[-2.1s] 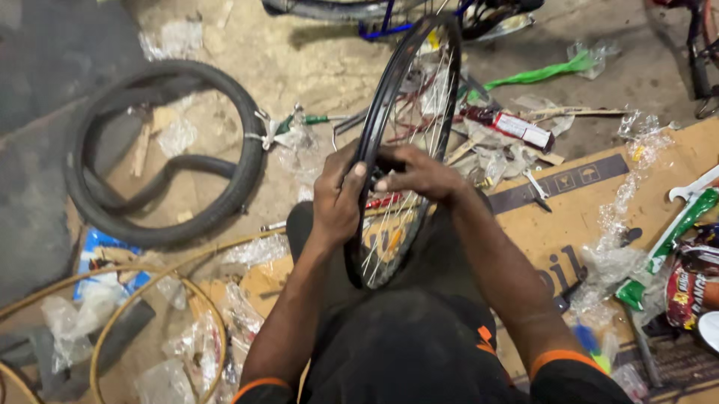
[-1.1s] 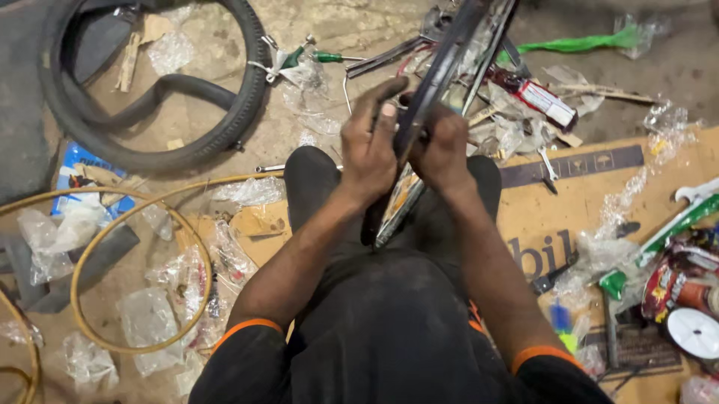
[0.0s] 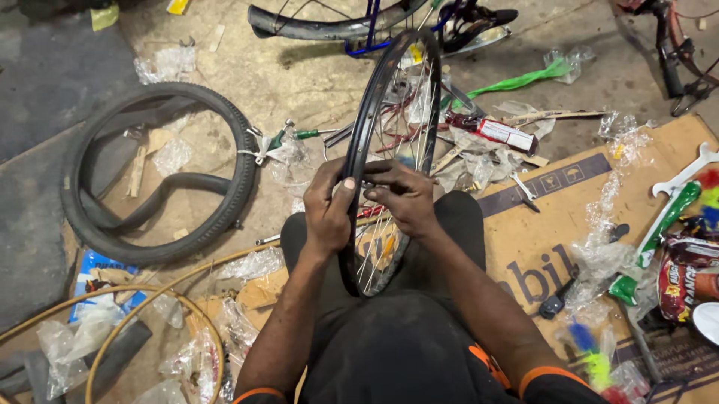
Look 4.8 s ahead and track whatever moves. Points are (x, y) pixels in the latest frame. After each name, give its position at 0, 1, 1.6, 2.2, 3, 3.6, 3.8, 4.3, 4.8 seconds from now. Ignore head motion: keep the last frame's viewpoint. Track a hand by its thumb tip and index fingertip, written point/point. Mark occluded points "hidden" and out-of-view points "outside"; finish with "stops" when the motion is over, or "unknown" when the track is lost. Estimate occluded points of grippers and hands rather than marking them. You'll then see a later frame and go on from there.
small metal spoke wrench: (376, 187) (363, 186) (382, 170) (369, 174) (365, 186) (363, 178) (365, 180) (373, 187) (384, 169)
left hand: (349, 181)/(354, 161) (351, 146)/(357, 138) (344, 172)/(348, 157) (352, 178)/(353, 154) (342, 177)/(342, 153) (343, 178)/(344, 154) (349, 180)/(349, 157) (356, 178)/(357, 153) (332, 167)/(335, 142)
right hand: (369, 193)/(368, 179) (358, 175)/(354, 178) (386, 181)/(389, 168) (368, 178)/(359, 167) (357, 203)/(347, 183) (354, 189)/(360, 159) (349, 187)/(350, 175) (350, 175)/(367, 174) (360, 173)/(374, 150)

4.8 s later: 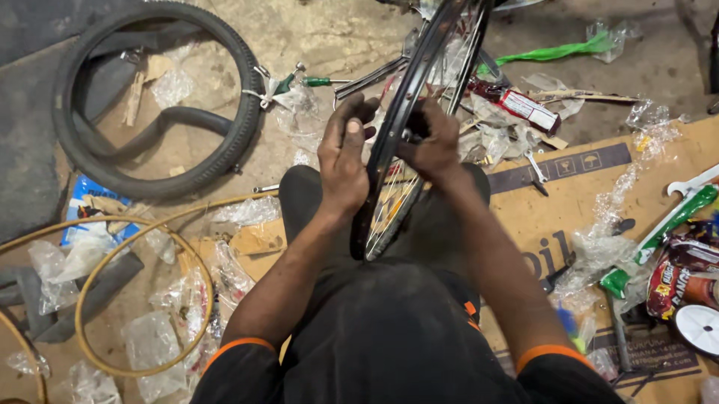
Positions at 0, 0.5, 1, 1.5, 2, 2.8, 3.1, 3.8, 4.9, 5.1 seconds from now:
black spoked bicycle wheel: (425, 114) (420, 113) (416, 125) (429, 129) (420, 124) (418, 111) (416, 120) (421, 134) (435, 124) (436, 130)
small metal spoke wrench: (410, 136) (405, 144) (400, 153) (393, 154) (396, 146) (396, 146) (392, 140) (387, 156) (393, 170) (388, 168)
left hand: (357, 124)/(362, 98) (393, 139)/(385, 112) (380, 136)/(384, 107) (382, 142)/(387, 114) (376, 144)/(378, 116) (370, 131)/(367, 113) (373, 133)/(375, 114) (373, 139)/(375, 117) (373, 158)/(383, 137) (377, 155)/(383, 137)
right hand: (383, 136)/(402, 113) (401, 158)/(392, 136) (398, 156)/(394, 147) (380, 154)/(378, 140) (391, 153)/(388, 137) (377, 134)/(391, 132) (393, 146)/(390, 132) (372, 149)/(387, 144) (390, 184)/(395, 163) (374, 162)/(389, 144)

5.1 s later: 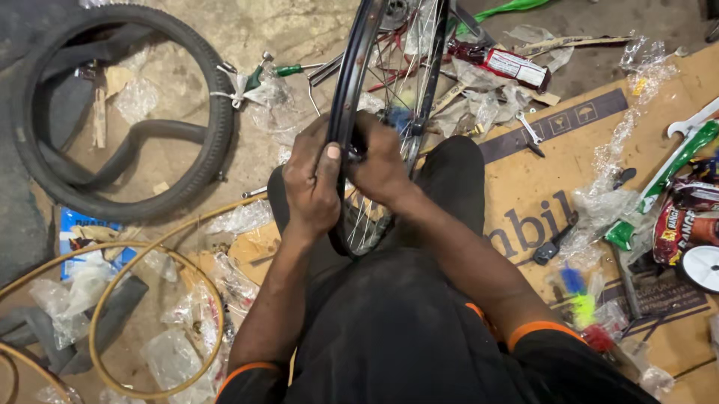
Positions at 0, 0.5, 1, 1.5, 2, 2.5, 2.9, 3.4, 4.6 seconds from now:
small metal spoke wrench: (354, 153) (359, 152) (363, 146) (374, 149) (365, 150) (361, 155) (361, 157) (361, 155) (353, 159)
right hand: (337, 148)/(351, 126) (341, 155)/(347, 133) (344, 155)/(346, 136) (369, 158)/(364, 128) (346, 155)/(353, 131) (349, 160)/(346, 140) (346, 162)/(343, 139) (342, 161)/(350, 141) (353, 169)/(347, 141)

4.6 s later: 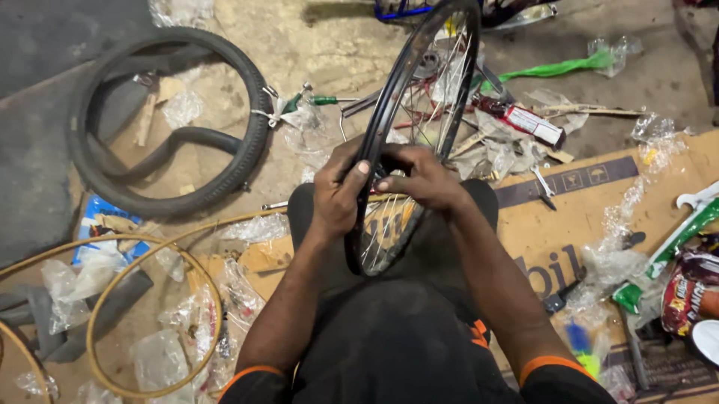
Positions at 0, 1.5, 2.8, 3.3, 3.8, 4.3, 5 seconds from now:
black spoked bicycle wheel: (415, 135) (414, 126) (411, 130) (406, 126) (406, 133) (409, 133) (395, 129)
small metal spoke wrench: (383, 177) (394, 185) (391, 175) (387, 173) (396, 157) (381, 163) (378, 173)
left hand: (365, 167)/(370, 143) (369, 165)/(373, 141) (371, 164)/(368, 137) (359, 164)/(361, 140) (364, 153)/(372, 138) (364, 160)/(370, 136) (358, 157)/(361, 133)
right hand: (383, 186)/(380, 161) (375, 180)/(380, 172) (381, 176)/(379, 149) (368, 175)/(384, 162) (388, 173)/(394, 162) (382, 166)/(375, 157) (375, 180)/(378, 165)

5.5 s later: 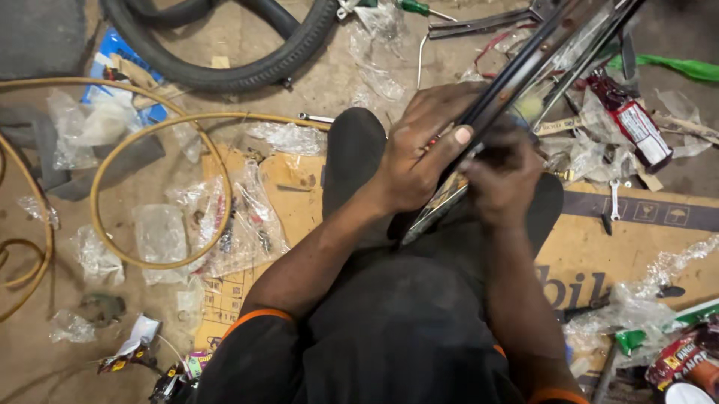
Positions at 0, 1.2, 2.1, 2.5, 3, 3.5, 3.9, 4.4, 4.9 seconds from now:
black spoked bicycle wheel: (522, 95) (546, 89) (544, 96) (540, 93) (542, 94) (543, 91) (541, 89) (547, 110) (554, 93)
small metal spoke wrench: hidden (465, 147) (460, 145) hidden hidden hidden hidden (481, 141) (493, 124)
left hand: (460, 131)/(479, 94) (456, 130)/(474, 94) (448, 124)/(464, 93) (433, 102)/(454, 81) (467, 131)/(479, 93) (443, 109)/(462, 85) (445, 111)/(462, 87) (465, 137)/(484, 108) (458, 143)/(472, 105)
right hand: (462, 157)/(483, 133) (443, 159)/(444, 127) (437, 136)/(445, 126) (453, 122)/(484, 111) (481, 153)/(483, 139) (456, 146)/(450, 117) (460, 146)/(483, 119) (484, 143)/(488, 130) (502, 132)/(503, 115)

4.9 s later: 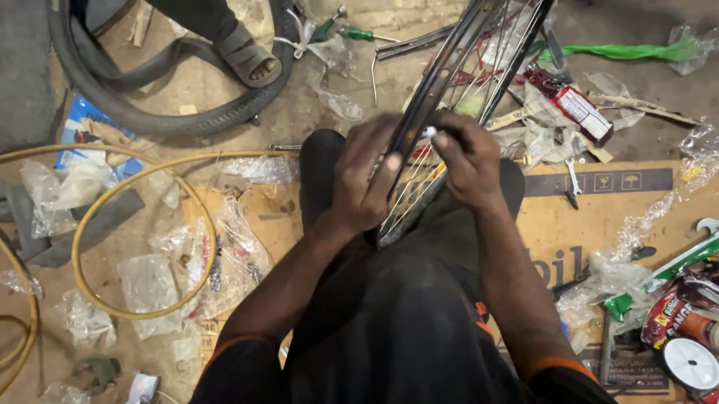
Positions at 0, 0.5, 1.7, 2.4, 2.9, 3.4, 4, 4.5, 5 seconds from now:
small metal spoke wrench: (430, 132) (422, 149) (416, 146) (425, 144) (414, 142) (422, 138) (432, 133) (431, 136) (434, 143)
left hand: (394, 156)/(399, 121) (400, 140)/(410, 108) (392, 145)/(401, 112) (402, 134)/(414, 104) (415, 107)/(427, 87) (406, 126)/(416, 101) (390, 112)/(401, 84) (388, 108)/(399, 82) (420, 127)/(425, 101)
right hand: (439, 138)/(437, 124) (406, 144)/(427, 134) (402, 167)/(407, 140) (404, 143)/(424, 122) (417, 149)/(415, 137) (412, 158)/(409, 144) (426, 139)/(432, 117) (414, 147)/(420, 109) (425, 153)/(435, 142)

